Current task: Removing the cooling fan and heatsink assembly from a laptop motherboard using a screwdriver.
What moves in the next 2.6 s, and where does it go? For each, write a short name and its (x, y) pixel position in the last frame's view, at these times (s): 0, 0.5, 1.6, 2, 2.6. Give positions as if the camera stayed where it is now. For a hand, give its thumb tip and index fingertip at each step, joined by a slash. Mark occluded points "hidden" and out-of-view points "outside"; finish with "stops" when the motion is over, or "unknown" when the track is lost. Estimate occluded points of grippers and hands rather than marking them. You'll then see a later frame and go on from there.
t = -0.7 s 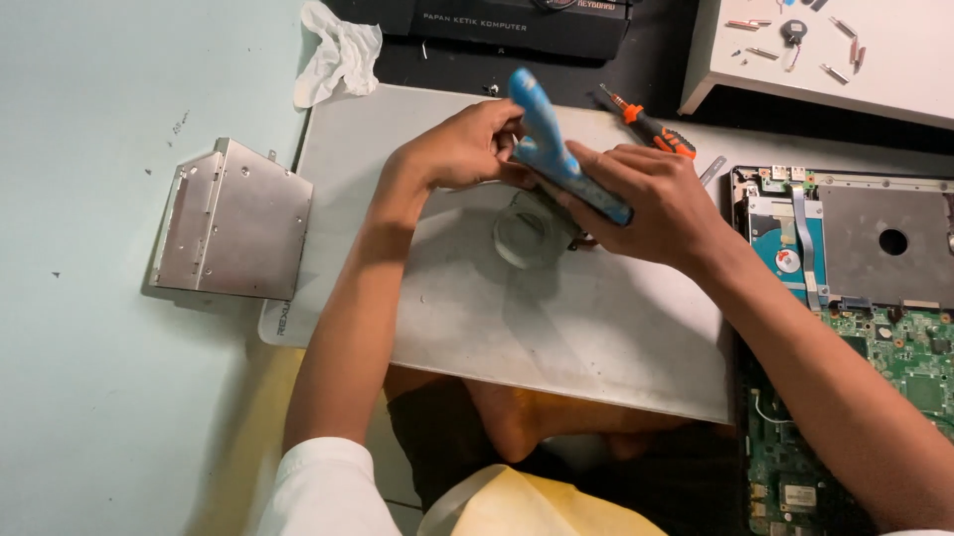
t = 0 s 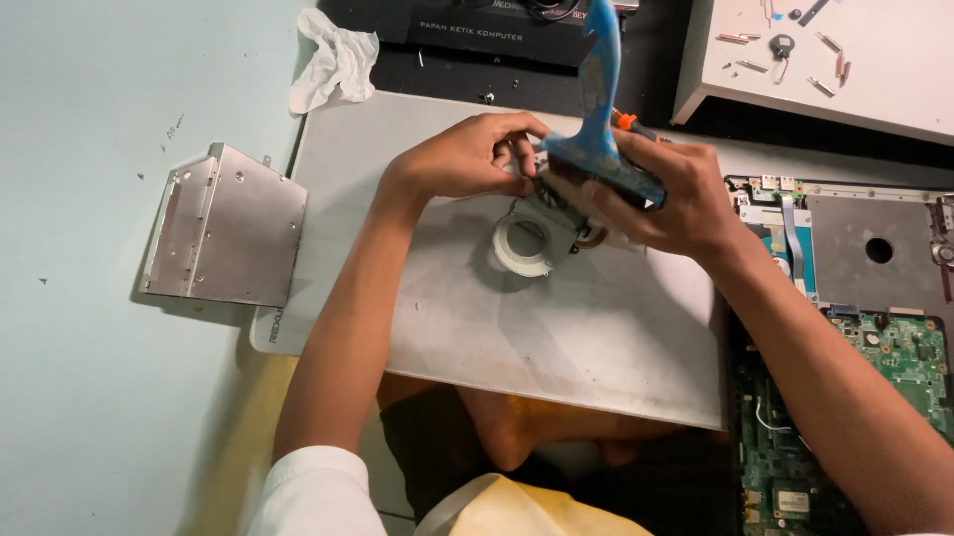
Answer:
blue-handled paintbrush: (596, 146) (611, 136) (562, 163) (609, 149) (594, 146)
right hand: (591, 184)/(595, 142) (599, 178)/(604, 136) (588, 181)/(582, 146) (613, 195)/(609, 173) (606, 199)/(609, 150)

